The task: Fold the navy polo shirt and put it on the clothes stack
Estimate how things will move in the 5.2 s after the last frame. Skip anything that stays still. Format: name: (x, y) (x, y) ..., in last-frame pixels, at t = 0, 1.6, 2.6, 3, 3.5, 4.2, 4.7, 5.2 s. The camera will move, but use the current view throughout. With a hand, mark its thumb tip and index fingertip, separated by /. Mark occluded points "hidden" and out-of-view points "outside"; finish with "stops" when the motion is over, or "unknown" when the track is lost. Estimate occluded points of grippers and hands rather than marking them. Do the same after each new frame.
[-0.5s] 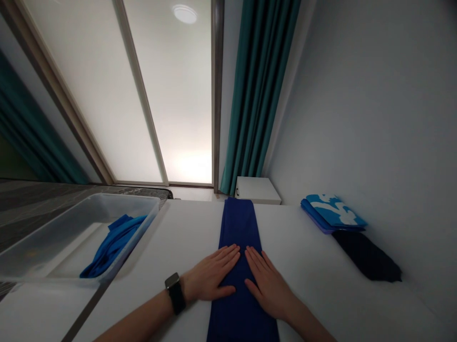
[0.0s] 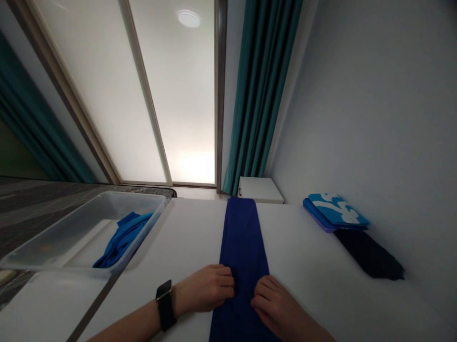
navy polo shirt: (243, 264) (243, 261) (243, 271) (244, 268) (244, 276) (245, 277) (244, 283) (244, 256)
left hand: (230, 296)/(230, 302) (268, 273)/(285, 264) (263, 268)/(280, 263) (252, 315)/(246, 313) outside outside/(249, 330) outside/(240, 334) (230, 273)/(235, 277)
right hand: (259, 305)/(256, 313) (273, 307)/(263, 302) (264, 335)/(257, 330) (272, 338)/(264, 340) outside outside/(259, 338) outside/(262, 339) (260, 278)/(255, 277)

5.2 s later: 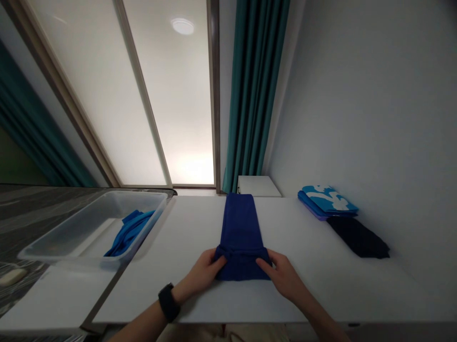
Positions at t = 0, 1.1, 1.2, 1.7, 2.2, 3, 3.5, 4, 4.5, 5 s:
navy polo shirt: (241, 241) (242, 226) (241, 226) (242, 234) (243, 242) (242, 244) (242, 243) (242, 243) (243, 244) (243, 240)
left hand: (229, 255)/(234, 260) (229, 220)/(223, 214) (228, 225)/(219, 213) (227, 245)/(225, 223) (229, 247)/(224, 231) (226, 231)/(227, 232) (226, 230)/(227, 231) (235, 230)/(238, 231) (233, 230)/(234, 235) (244, 236)/(246, 231)
right hand: (256, 258)/(252, 259) (251, 219)/(252, 225) (252, 219)/(253, 225) (254, 229)/(256, 225) (256, 236)/(255, 231) (253, 235)/(253, 235) (254, 233)/(254, 234) (255, 235)/(253, 233) (255, 235)/(252, 235) (255, 233)/(250, 231)

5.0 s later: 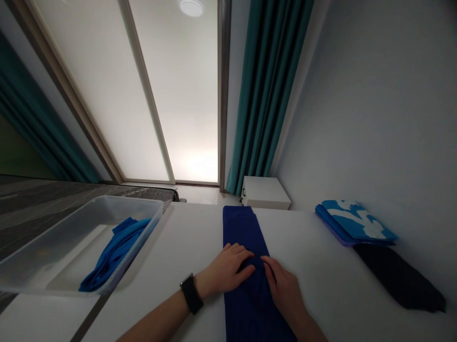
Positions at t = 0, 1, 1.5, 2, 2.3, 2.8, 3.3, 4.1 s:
left hand: (253, 269)/(255, 260) (234, 252)/(230, 253) (227, 263)/(226, 250) (229, 289)/(231, 266) (228, 293)/(236, 285) (257, 312)/(254, 270) (258, 315)/(251, 271) (240, 291)/(244, 260)
right hand: (268, 266)/(260, 260) (265, 251)/(259, 250) (262, 251)/(259, 248) (260, 248)/(258, 247) (259, 251)/(257, 249) (261, 277)/(252, 258) (253, 284)/(247, 261) (251, 280)/(245, 255)

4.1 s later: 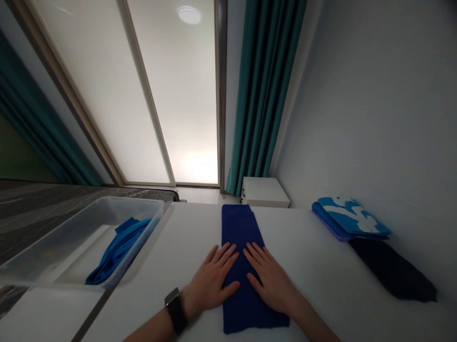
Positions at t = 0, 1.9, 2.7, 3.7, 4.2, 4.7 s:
navy polo shirt: (246, 269) (256, 273) (251, 266) (250, 264) (246, 263) (252, 262)
left hand: (237, 285)/(242, 255) (235, 299)/(236, 280) (223, 257)/(222, 243) (233, 227)/(233, 236) (234, 226)/(236, 231) (223, 254)/(227, 250)
right hand: (248, 274)/(243, 250) (261, 253)/(253, 248) (259, 230)/(259, 223) (261, 238)/(261, 227) (242, 263)/(246, 241) (251, 255)/(247, 239)

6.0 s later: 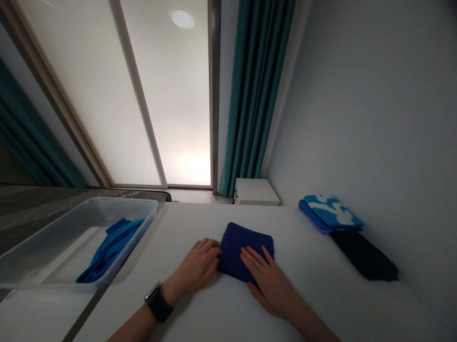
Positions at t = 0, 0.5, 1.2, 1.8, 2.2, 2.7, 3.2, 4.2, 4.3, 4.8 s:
navy polo shirt: (246, 254) (248, 257) (249, 258) (244, 256) (243, 255) (243, 259) (252, 277) stops
left hand: (217, 261)/(225, 256) (254, 252)/(250, 232) (253, 254)/(249, 235) (240, 245)/(238, 229) (237, 242)/(236, 227) (227, 232)/(229, 234) (225, 288)/(221, 298) (259, 247)/(258, 235) (266, 249)/(263, 237) (269, 252)/(261, 248)
right hand: (251, 282)/(238, 256) (259, 260)/(256, 242) (280, 264)/(264, 254) (252, 250)/(254, 236) (248, 252)/(247, 237) (269, 260)/(265, 255) (248, 244)/(246, 239) (270, 271)/(271, 252) stops

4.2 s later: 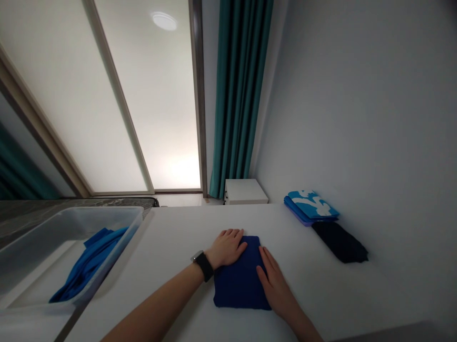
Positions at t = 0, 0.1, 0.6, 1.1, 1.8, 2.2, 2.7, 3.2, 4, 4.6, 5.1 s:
navy polo shirt: (241, 273) (241, 273) (241, 272) (241, 265) (242, 232) (241, 217) (239, 254) (239, 262) (242, 262) (246, 255) (256, 243)
left hand: (247, 244)/(247, 233) (253, 245)/(251, 234) (257, 248)/(249, 245) (250, 241)/(250, 236) (234, 215)/(234, 211) (222, 220)/(227, 211) (212, 239)/(222, 230) (244, 259)/(248, 239) (222, 243)/(218, 237) (231, 233)/(227, 232) (248, 228)/(241, 224)
right hand: (258, 266)/(259, 248) (257, 267)/(259, 251) (256, 265)/(260, 251) (249, 253)/(246, 238) (257, 221)/(257, 221) (262, 227)/(259, 223) (246, 300)/(240, 294) (247, 237)/(236, 226) (231, 226)/(228, 216) (240, 220)/(244, 223) (260, 211)/(262, 217)

